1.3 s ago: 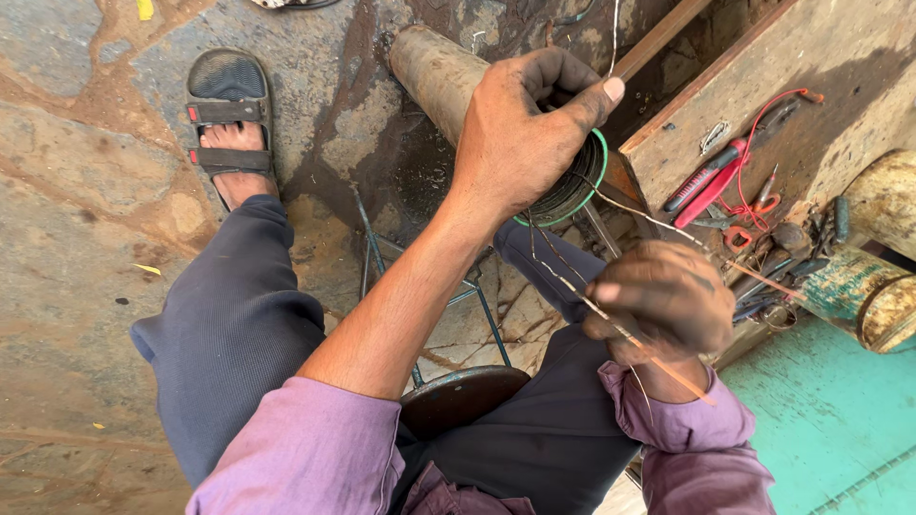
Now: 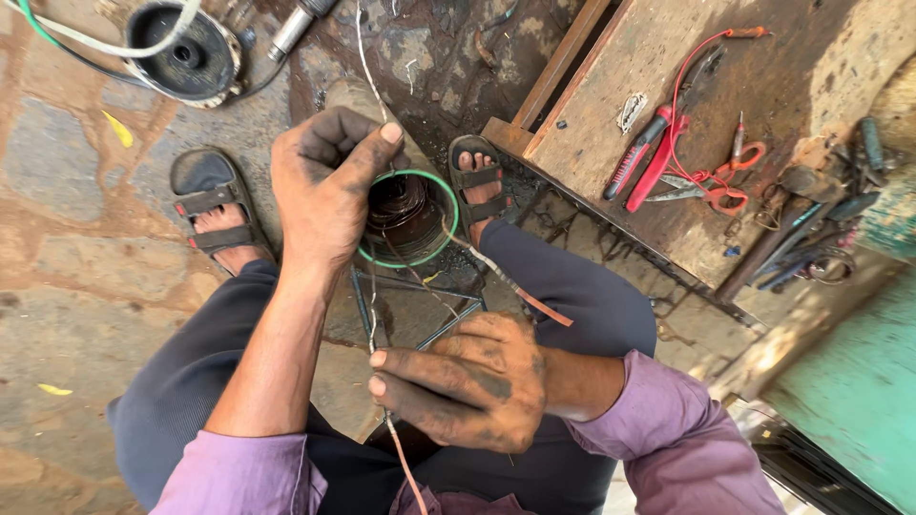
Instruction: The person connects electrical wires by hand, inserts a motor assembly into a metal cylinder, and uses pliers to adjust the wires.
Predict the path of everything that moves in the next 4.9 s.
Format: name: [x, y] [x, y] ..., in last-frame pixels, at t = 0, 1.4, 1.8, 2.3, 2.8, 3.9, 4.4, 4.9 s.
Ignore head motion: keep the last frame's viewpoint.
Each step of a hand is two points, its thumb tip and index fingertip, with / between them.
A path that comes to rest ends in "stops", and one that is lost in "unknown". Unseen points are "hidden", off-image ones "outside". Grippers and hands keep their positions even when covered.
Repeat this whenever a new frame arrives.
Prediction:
thin white wire lead: [366, 64] [369, 69] [364, 66] [364, 77] [365, 80] [359, 64] [406, 89] [455, 115]
twisted wire lead with orange sleeve: [376, 365] [404, 364] stops
thin wire lead with pale orange tip: [455, 315] [462, 354] [394, 344] [459, 356] [453, 364] [458, 342] [539, 390] [539, 390]
left hand: [394, 131]/[389, 149] [386, 134]/[382, 155] [386, 132]/[379, 157] [386, 133]/[378, 157] [389, 133]/[375, 158] [385, 128]/[373, 152] [370, 134]/[361, 151] [367, 155]/[357, 149]
right hand: [407, 397]/[383, 385] [489, 422]/[450, 384] [428, 413]/[387, 377] [451, 417]/[447, 376] [457, 418]/[450, 387] [456, 404]/[454, 361] [564, 507]/[512, 372] [493, 191]/[504, 151]

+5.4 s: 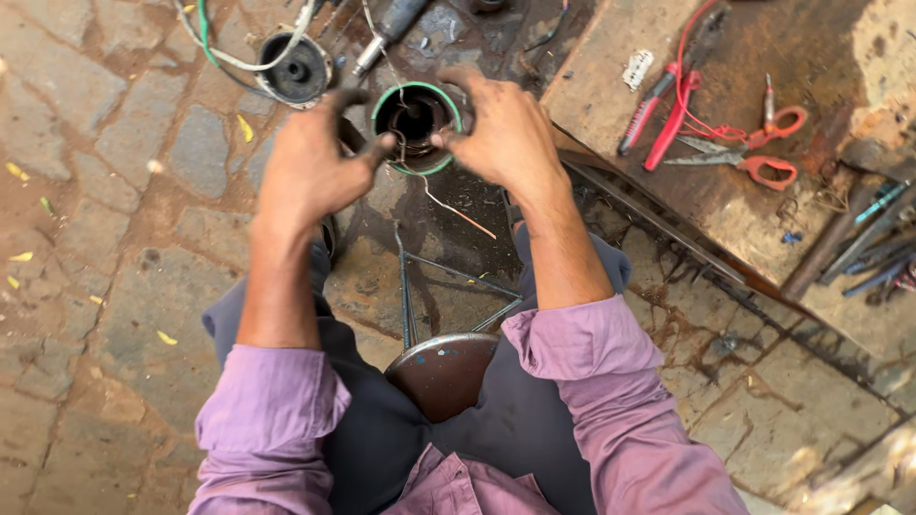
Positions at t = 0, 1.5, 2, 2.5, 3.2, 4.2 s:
twisted wire lead with orange sleeve: hidden [501, 50] [496, 33] [476, 96] [468, 86] [468, 86]
left hand: [379, 140]/[360, 93] [378, 86]/[374, 81] [379, 93]/[377, 85] [332, 59]/[327, 46] [247, 23]/[286, 47] [259, 28]/[293, 58]
right hand: [436, 137]/[441, 76] [449, 102]/[460, 103] [448, 102]/[462, 103] [464, 154]/[472, 132] [381, 263]/[396, 246] [399, 251]/[404, 247]

